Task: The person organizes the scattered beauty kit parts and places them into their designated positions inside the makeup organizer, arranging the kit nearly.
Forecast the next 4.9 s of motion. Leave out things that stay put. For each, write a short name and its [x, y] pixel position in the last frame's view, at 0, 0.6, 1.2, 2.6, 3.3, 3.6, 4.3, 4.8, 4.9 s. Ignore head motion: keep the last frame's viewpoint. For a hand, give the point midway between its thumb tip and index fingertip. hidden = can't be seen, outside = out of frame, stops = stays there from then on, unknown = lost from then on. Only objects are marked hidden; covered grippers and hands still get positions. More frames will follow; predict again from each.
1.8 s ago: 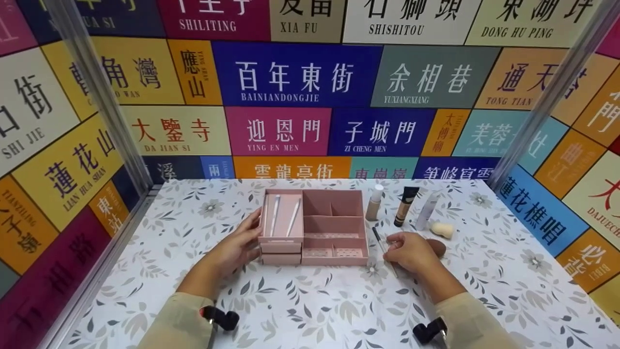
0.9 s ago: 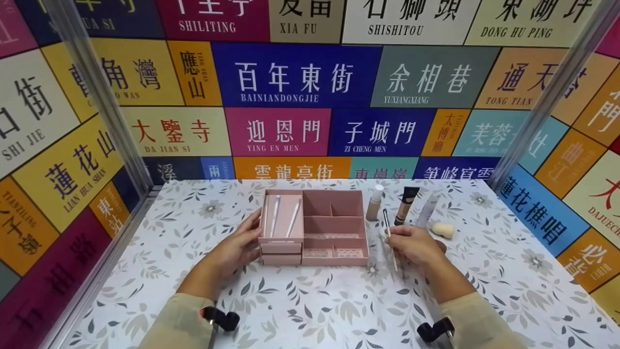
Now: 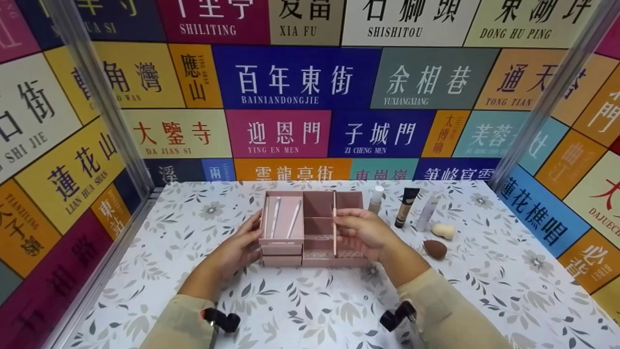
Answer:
slim makeup pencil with dark tip: [334, 224] [307, 210] [302, 207] [281, 218] stops
right hand: [339, 212] [313, 197] [306, 200] [314, 199] [352, 212] [370, 216] [420, 222] [443, 223] [446, 225]

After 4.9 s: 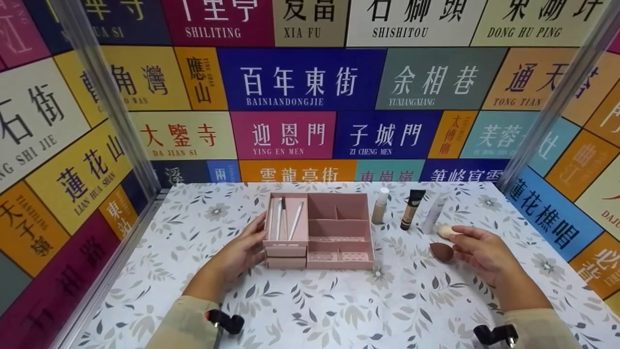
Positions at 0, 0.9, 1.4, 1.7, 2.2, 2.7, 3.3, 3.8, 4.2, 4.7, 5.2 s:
brown makeup sponge: [442, 252] [441, 252] [429, 241] [413, 238] [376, 235] [351, 233] [325, 242] [323, 250] stops
right hand: [452, 227] [447, 243] [437, 231] [423, 228] [388, 226] [363, 225] [339, 233] [336, 243] [335, 246] [336, 246] [339, 241]

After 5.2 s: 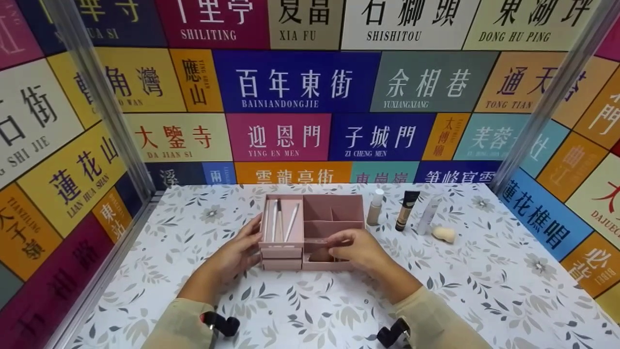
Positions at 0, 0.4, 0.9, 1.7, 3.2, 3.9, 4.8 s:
cream makeup sponge: [444, 235] [444, 235] [444, 235] [444, 235] [449, 224] [437, 210] [367, 226]
right hand: [335, 242] [363, 230] [409, 218] [450, 216] [460, 211] [449, 200] [380, 219]

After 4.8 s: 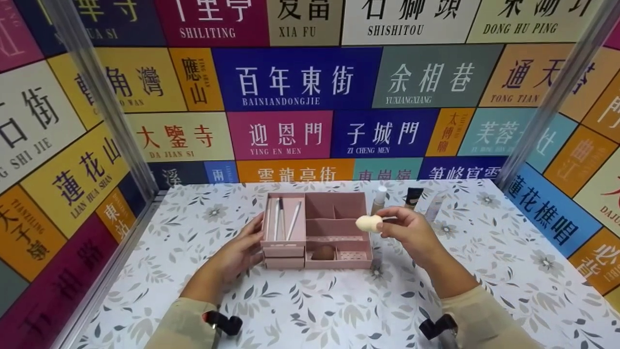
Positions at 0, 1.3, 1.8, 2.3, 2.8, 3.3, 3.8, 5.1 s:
cream makeup sponge: [369, 224] [352, 252] stops
white cosmetic tube: [432, 209] [432, 209] [432, 209] [432, 209] [432, 209] [432, 209] [430, 211] [409, 213]
right hand: [383, 217] [363, 246] [367, 242] [382, 225] [425, 202] [451, 188] [445, 185] [426, 188]

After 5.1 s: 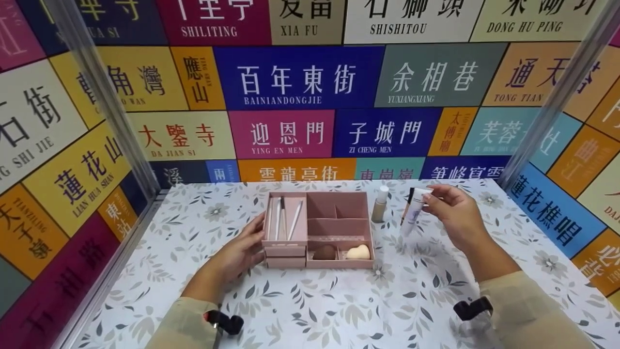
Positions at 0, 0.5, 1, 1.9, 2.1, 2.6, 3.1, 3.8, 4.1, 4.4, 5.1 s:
white cosmetic tube: [412, 213] [373, 202] [334, 193] [316, 202] stops
right hand: [429, 188] [389, 176] [348, 169] [326, 185] [324, 188] [321, 188] [337, 191] [375, 203] [394, 209] [412, 210] [428, 200]

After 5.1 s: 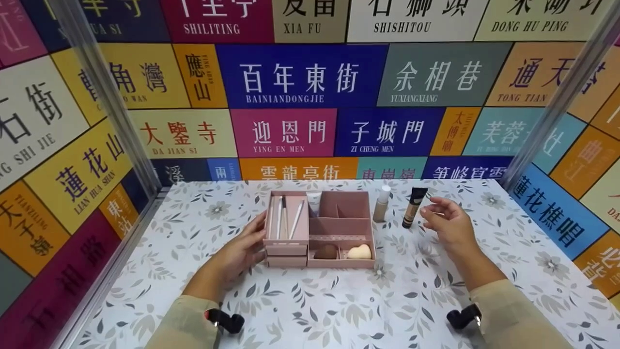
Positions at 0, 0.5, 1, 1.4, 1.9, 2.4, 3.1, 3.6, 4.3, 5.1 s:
black and beige makeup tube: [413, 207] [413, 207] [413, 208] [412, 209] [404, 208] [376, 205] [344, 192] [332, 198] [330, 206] [331, 206]
right hand: [430, 200] [428, 192] [424, 192] [421, 194] [414, 191] [387, 188] [355, 176] [341, 183] [338, 193] [367, 197]

